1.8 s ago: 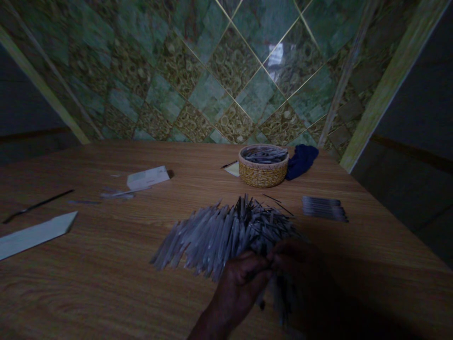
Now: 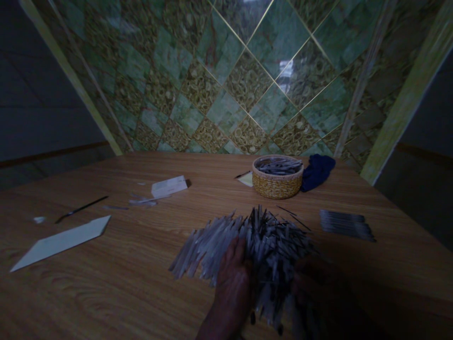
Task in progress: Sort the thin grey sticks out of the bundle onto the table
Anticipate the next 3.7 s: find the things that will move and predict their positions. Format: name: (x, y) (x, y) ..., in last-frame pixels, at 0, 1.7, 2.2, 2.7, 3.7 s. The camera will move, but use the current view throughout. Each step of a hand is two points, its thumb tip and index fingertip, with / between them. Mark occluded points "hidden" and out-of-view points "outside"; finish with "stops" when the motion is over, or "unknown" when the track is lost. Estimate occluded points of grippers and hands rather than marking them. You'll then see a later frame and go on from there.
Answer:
translucent grey pen barrel: hidden (253, 260) (276, 272) (294, 284) (288, 276)
left hand: (246, 273)/(253, 274) (238, 248)/(234, 242) (256, 256)/(253, 257) (278, 305)/(282, 300) (283, 293)/(284, 292)

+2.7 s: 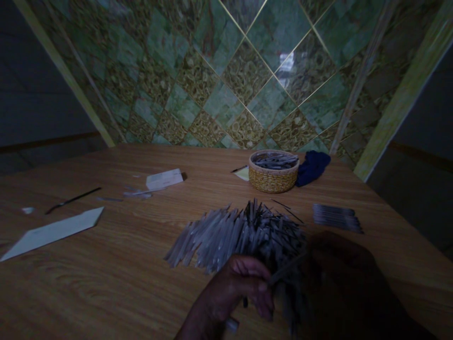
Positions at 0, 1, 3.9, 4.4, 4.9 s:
translucent grey pen barrel: (285, 271) (279, 265) (246, 257) stops
left hand: (269, 290)/(272, 286) (273, 279)/(275, 278) (250, 243)/(246, 238) stops
right hand: (310, 255)/(310, 253) (295, 260)/(286, 251) unknown

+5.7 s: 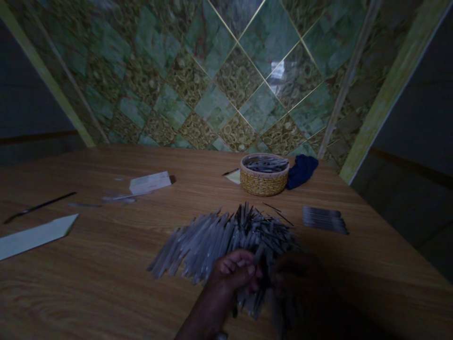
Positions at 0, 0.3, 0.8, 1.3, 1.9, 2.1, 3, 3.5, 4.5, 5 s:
translucent grey pen barrel: (256, 263) (268, 267) (274, 274) (274, 278) (274, 277) (275, 279) (272, 280) stops
left hand: (258, 267)/(257, 266) (266, 279)/(264, 280) (269, 290)/(267, 290) (270, 291)/(269, 296) (268, 292)/(267, 297) (266, 293)/(267, 296) (267, 294)/(265, 296) (269, 289)/(263, 291) (271, 290)/(263, 293) (267, 288)/(259, 293)
right hand: (275, 280)/(276, 282) (282, 265)/(281, 256) (284, 269)/(287, 271) (283, 272)/(286, 276) (287, 279)/(283, 277) (288, 279)/(283, 279) (286, 270)/(298, 281) (287, 271)/(292, 277) (280, 269)/(293, 279) (280, 268)/(292, 278)

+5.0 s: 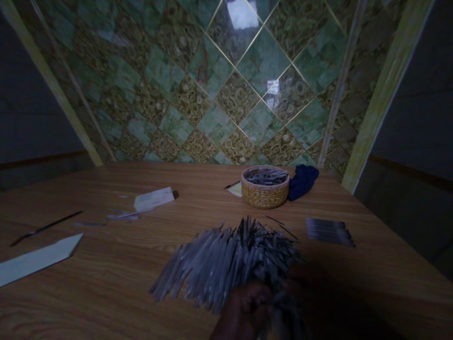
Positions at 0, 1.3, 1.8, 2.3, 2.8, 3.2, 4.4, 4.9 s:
translucent grey pen barrel: (277, 297) (256, 311) (249, 284) (251, 284) (252, 284) (258, 291) (268, 333) outside
left hand: (275, 309)/(266, 315) (265, 285)/(262, 289) (250, 269)/(242, 267) (247, 268)/(242, 266) (248, 268)/(242, 265) (250, 271)/(247, 268) outside unknown
right hand: (287, 286)/(300, 298) (286, 274)/(289, 285) (286, 335)/(279, 320) outside/(274, 326) (274, 325)/(276, 322) (278, 328)/(280, 330) outside outside

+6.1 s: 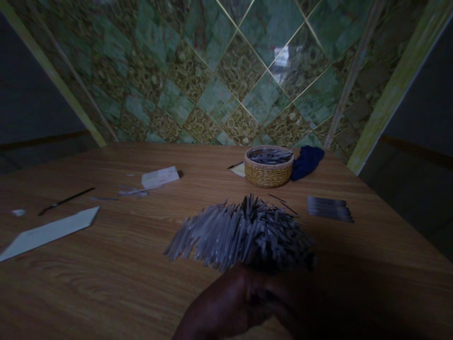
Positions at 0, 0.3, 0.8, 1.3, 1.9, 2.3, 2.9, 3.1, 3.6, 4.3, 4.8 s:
translucent grey pen barrel: (262, 296) (266, 279) (273, 256) (273, 246) hidden hidden hidden hidden (333, 225) stops
left hand: (268, 318)/(305, 332) (279, 310)/(293, 313) (260, 288)/(256, 281) (258, 267)/(253, 272) (252, 244)/(253, 252) (247, 244)/(246, 255) (232, 241)/(237, 245) (231, 244)/(234, 252) (235, 247)/(237, 250) (233, 238)/(232, 246) (228, 227)/(225, 231)
right hand: (259, 312)/(246, 306) (266, 289)/(267, 295) (288, 231)/(288, 237) (289, 233)/(284, 226) (304, 227)/(301, 228) (331, 219)/(326, 220) (325, 218)/(318, 218) (322, 219)/(316, 220) (296, 230)/(295, 236) (285, 249)/(281, 255) (271, 269)/(271, 272)

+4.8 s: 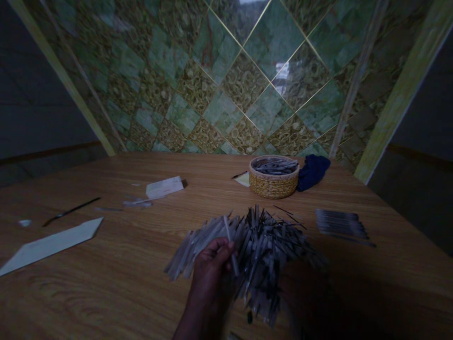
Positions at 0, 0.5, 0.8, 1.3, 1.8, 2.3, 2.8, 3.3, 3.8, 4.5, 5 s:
translucent grey pen barrel: (231, 246) (229, 257) (230, 256) (229, 255) (229, 251) (239, 255) (245, 260) (258, 261) (247, 261) (239, 261) (236, 257)
left hand: (235, 243)/(231, 247) (232, 246)/(235, 244) (230, 247)/(235, 243) (228, 245)/(222, 236) (226, 244)/(224, 237) (240, 247)/(237, 248) (245, 247)/(243, 251) (263, 265)/(262, 267) (251, 260)/(253, 264) (240, 245)/(237, 244) (239, 245)/(227, 228)
right hand: (282, 291)/(282, 296) (234, 300)/(229, 286) (231, 299)/(224, 279) (240, 301)/(237, 298) (274, 261)/(272, 268) (280, 263)/(274, 258) (275, 261)/(267, 256) (275, 260)/(271, 260) (274, 257)/(270, 256) (261, 323)/(261, 325) (253, 339)/(253, 337)

